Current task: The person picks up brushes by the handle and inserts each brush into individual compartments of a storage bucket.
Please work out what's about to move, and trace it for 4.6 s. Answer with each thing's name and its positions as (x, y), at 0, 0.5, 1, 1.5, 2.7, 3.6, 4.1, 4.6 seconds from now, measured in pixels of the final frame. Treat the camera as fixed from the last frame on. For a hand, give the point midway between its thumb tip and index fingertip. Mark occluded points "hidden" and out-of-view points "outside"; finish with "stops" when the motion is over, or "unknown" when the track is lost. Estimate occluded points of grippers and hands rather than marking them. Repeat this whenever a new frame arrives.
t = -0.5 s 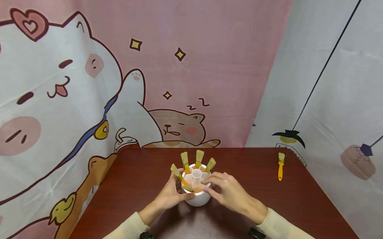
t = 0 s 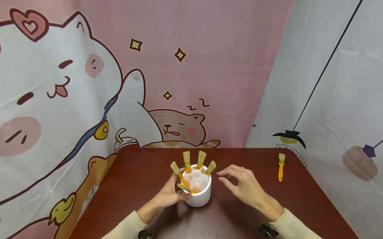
orange-handled paintbrush: (281, 167) (281, 167) (281, 167) (281, 167) (278, 164) (275, 165) (271, 163) (261, 163)
right hand: (223, 178) (243, 168) (259, 163) (272, 163) (283, 166) (282, 165) (277, 163) (265, 162)

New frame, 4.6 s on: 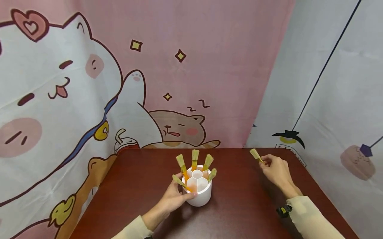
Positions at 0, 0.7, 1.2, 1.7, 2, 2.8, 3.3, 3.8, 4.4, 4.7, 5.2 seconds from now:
orange-handled paintbrush: (262, 162) (252, 167) (243, 166) (238, 168) (236, 168) (219, 173) (209, 173) (203, 175) (202, 180) (201, 181) (201, 185)
right hand: (265, 162) (254, 163) (246, 163) (240, 166) (237, 167) (221, 172) (213, 172) (209, 176) (206, 181) (207, 183) (207, 187)

